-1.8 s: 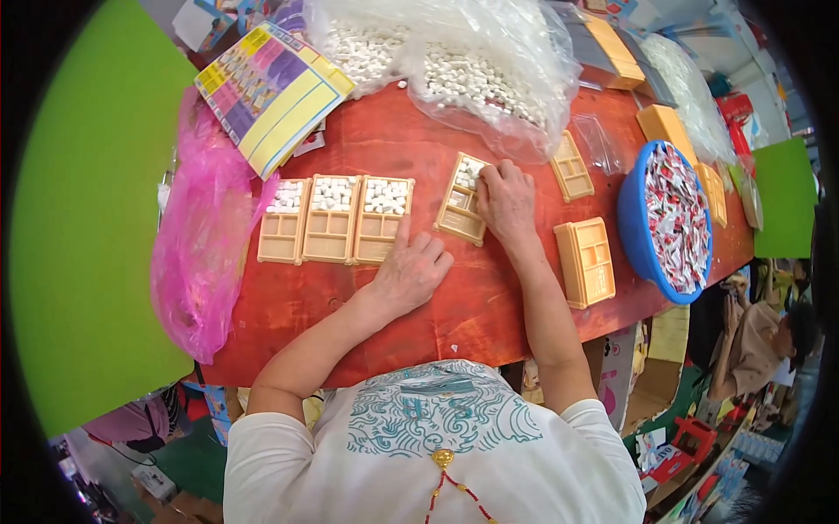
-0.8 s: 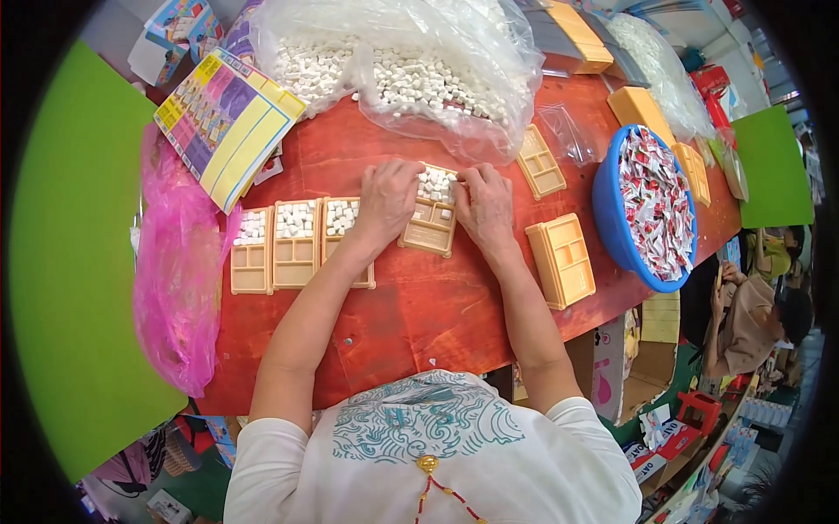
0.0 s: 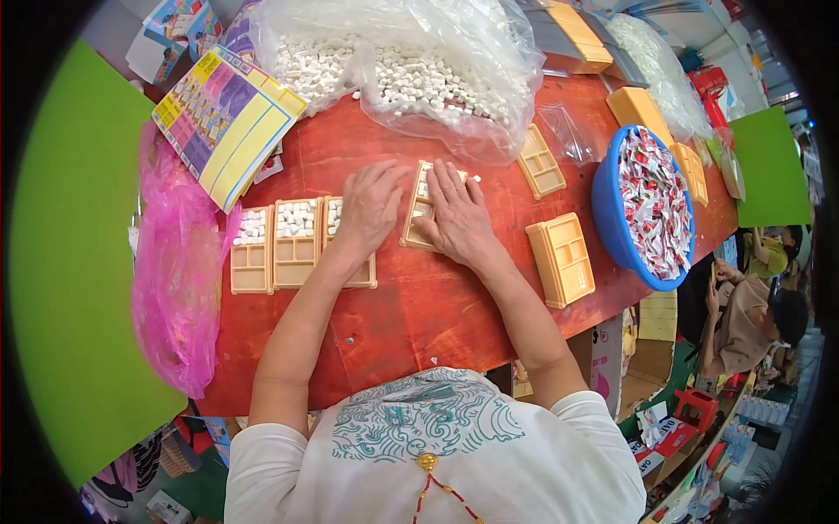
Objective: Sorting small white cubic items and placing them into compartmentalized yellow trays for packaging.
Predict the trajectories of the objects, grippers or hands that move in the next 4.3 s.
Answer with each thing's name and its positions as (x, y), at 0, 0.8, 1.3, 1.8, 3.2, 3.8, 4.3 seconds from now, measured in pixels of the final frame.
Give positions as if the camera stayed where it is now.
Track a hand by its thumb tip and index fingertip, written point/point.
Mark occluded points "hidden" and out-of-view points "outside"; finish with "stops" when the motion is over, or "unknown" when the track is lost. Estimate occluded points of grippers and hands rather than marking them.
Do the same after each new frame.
yellow compartment tray with white cubes: (430, 207) (432, 208) (428, 213) (424, 214) (426, 229) stops
small white cube: (477, 178) (477, 178) (477, 178) (477, 178) (469, 211) hidden hidden
left hand: (400, 189)/(407, 170) (415, 219)/(418, 210) (413, 209)/(412, 203) (413, 180)/(409, 181) (431, 226)/(428, 187) (421, 277)/(423, 245) (421, 295)/(422, 264)
right hand: (419, 217)/(433, 171) (449, 210)/(453, 206) (455, 185)/(456, 181) (448, 198)/(447, 193) (465, 211)/(471, 211) (446, 203)/(449, 197) (429, 206)/(428, 199)

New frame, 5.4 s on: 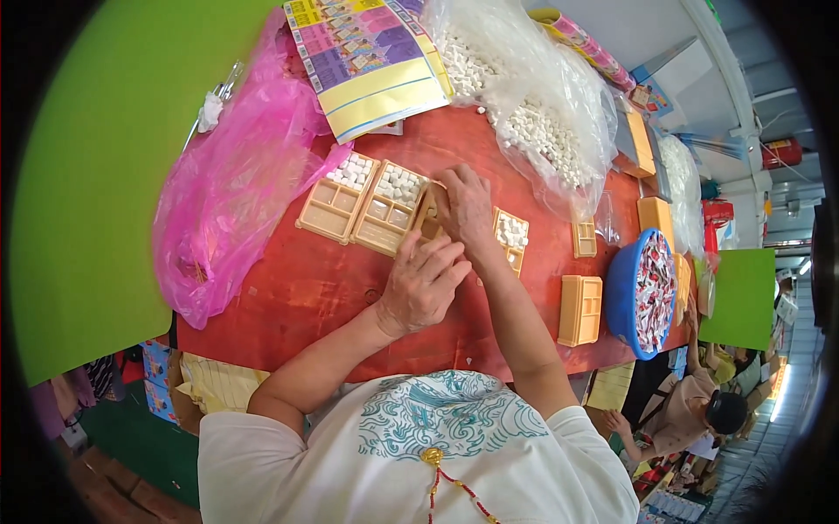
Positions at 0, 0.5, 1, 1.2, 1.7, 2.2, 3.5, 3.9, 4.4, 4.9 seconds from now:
left hand: (449, 279)/(463, 263) (434, 253)/(443, 235) (417, 231)/(418, 217) (407, 222)/(404, 215) (394, 215)/(390, 200) (413, 221)/(403, 174) (411, 251)/(417, 219) (427, 258)/(437, 229) (457, 256)/(469, 234) (488, 242)/(494, 221)
right hand: (431, 188)/(434, 179) (427, 183)/(430, 176) (416, 176)/(419, 171) (402, 175)/(403, 172) (417, 179)/(415, 172) (481, 247)/(481, 237) (499, 227)/(503, 225) (456, 222)/(460, 218) (501, 256)/(506, 254) (513, 244)/(520, 238)

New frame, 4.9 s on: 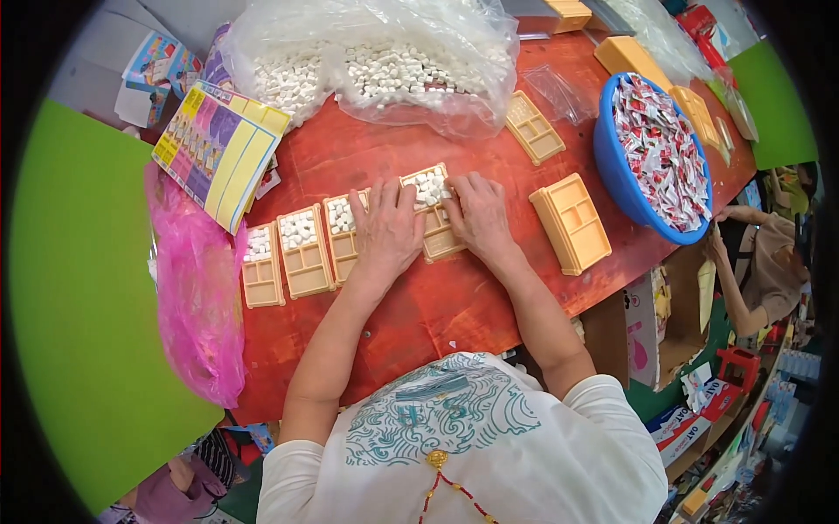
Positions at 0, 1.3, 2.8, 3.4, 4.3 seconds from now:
left hand: (418, 214)/(410, 191) (413, 181)/(410, 173) (245, 267)/(238, 253) (325, 277)/(313, 249) (335, 253)/(307, 216)
right hand: (449, 198)/(451, 187) (451, 195)/(454, 188) (282, 234)/(285, 228) (384, 201)/(365, 181) (398, 261)/(391, 218)

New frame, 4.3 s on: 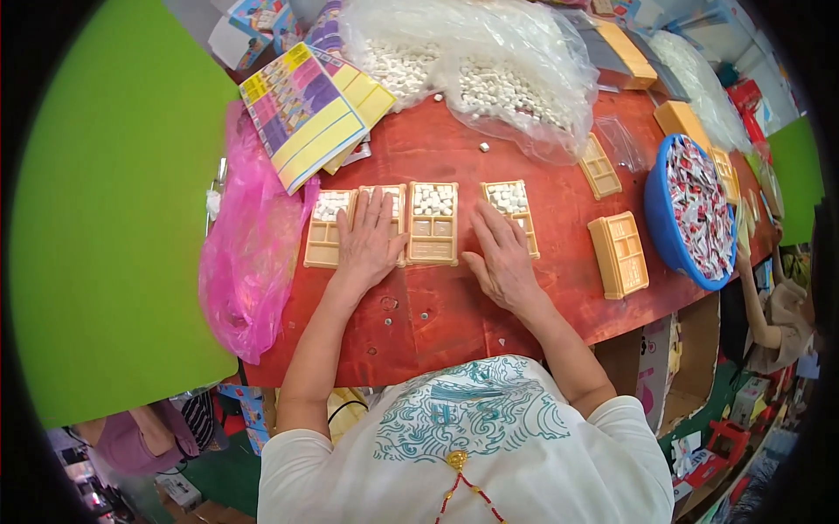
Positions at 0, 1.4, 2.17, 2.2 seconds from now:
yellow compartment tray with white cubes: (511, 220) (513, 221) (492, 241) (491, 242)
left hand: (404, 237)/(386, 194) (492, 236)/(494, 191) (494, 288)/(491, 279) (494, 289)/(491, 281)
right hand: (470, 253)/(476, 212) (531, 226)/(533, 220) (505, 247)/(511, 244) (505, 248)/(510, 246)

